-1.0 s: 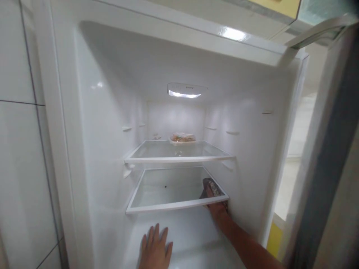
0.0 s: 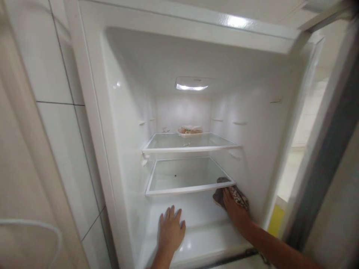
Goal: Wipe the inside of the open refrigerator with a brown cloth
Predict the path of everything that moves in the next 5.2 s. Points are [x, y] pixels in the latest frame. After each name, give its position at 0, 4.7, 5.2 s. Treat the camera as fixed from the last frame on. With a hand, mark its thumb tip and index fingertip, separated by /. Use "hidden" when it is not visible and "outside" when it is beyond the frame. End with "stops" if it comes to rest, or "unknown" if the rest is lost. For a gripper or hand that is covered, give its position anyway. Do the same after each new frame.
brown patterned cloth: [230, 196] [216, 203] [211, 198]
right hand: [233, 207]/[222, 196] [230, 199]/[212, 193] unknown

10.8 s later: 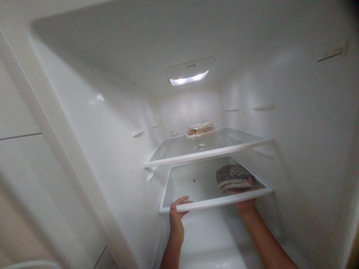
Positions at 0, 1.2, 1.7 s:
brown patterned cloth: [234, 178] [211, 171] [243, 190]
right hand: [248, 178]/[240, 172] [222, 166]/[217, 164] [258, 197]/[254, 189]

